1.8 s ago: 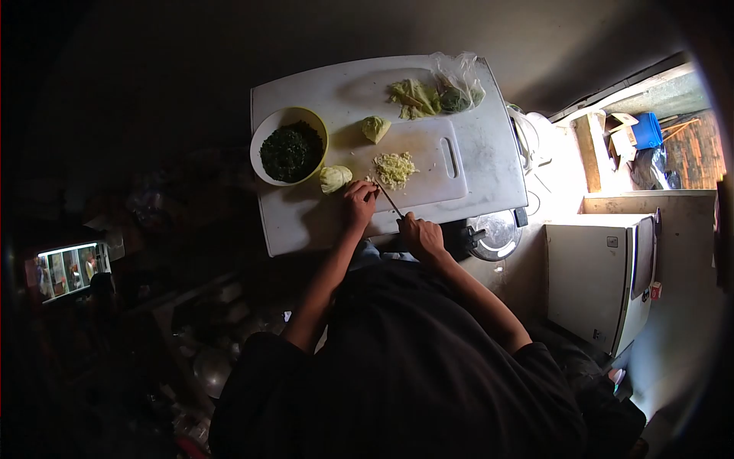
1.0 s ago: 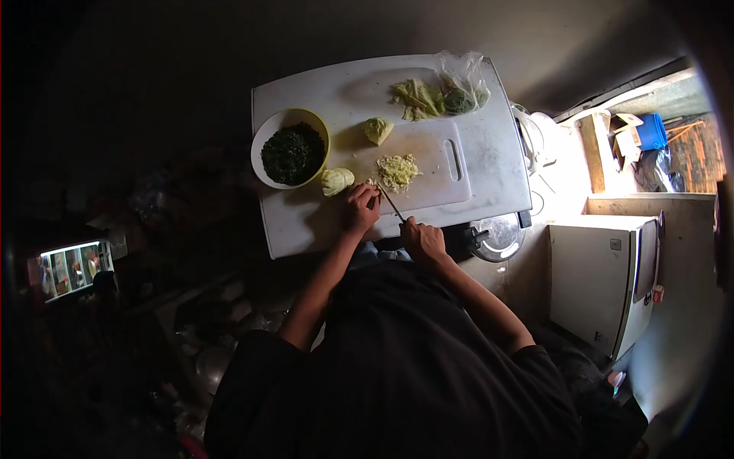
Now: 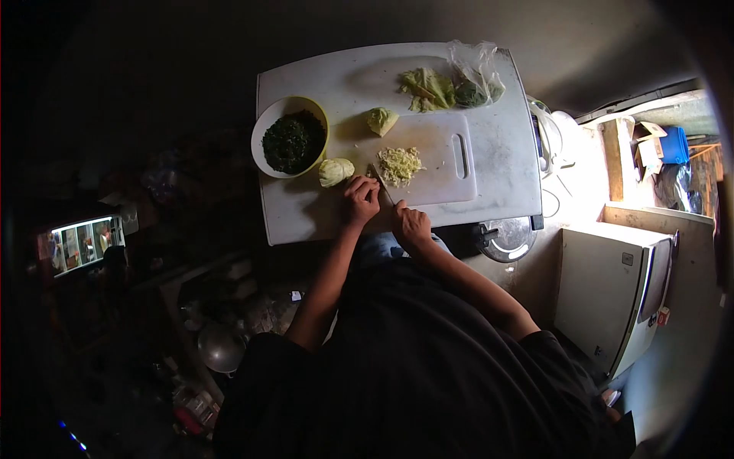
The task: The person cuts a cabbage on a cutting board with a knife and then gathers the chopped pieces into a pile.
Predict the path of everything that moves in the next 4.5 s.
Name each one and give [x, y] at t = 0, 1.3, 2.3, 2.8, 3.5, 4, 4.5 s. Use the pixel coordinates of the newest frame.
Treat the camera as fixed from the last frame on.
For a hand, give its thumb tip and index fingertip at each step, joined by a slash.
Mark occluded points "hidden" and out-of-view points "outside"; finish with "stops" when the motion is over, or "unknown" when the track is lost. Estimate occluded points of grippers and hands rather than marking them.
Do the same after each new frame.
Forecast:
right hand: [397, 212]/[403, 209] [404, 223]/[411, 224] [400, 221]/[406, 207] [410, 221]/[415, 213] [407, 214]/[417, 210] [407, 221]/[414, 211] [406, 213]/[408, 211]

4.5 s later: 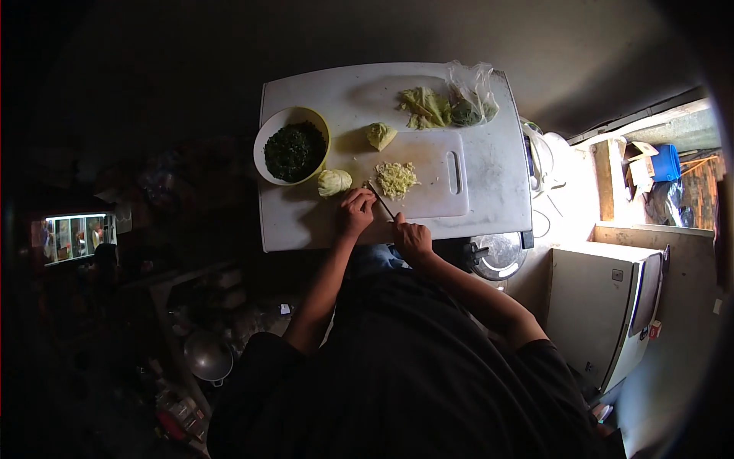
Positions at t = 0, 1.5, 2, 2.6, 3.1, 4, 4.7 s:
right hand: [400, 226]/[402, 223] [405, 223]/[407, 208] [401, 227]/[407, 215] [398, 228]/[401, 223] [398, 229]/[400, 216] [401, 223]/[408, 221] [400, 224]/[406, 220]

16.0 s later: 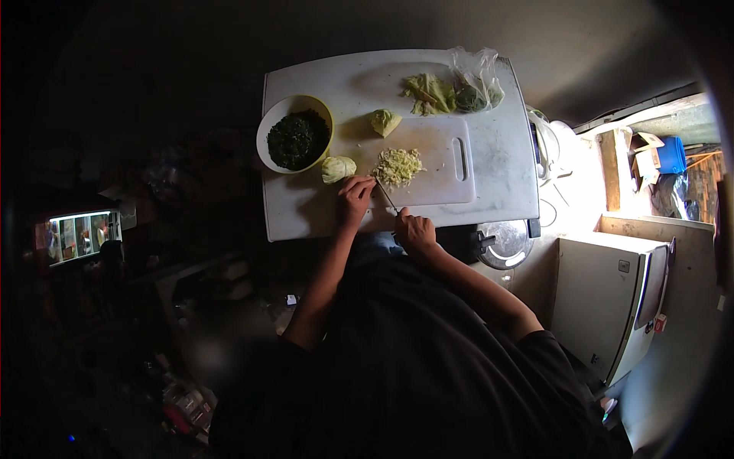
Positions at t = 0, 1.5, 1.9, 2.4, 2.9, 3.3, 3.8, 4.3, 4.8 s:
kitchen knife: [390, 202] [388, 198] [387, 191] [388, 196] [385, 192] [388, 195] [390, 195] [390, 198] [383, 189]
right hand: [401, 221]/[406, 213] [401, 216]/[404, 211] [398, 208]/[403, 206] [398, 212]/[405, 212] [395, 211]/[399, 207] [398, 213]/[403, 207] [402, 213]/[407, 208] [399, 213]/[406, 212] [395, 208]/[398, 200]

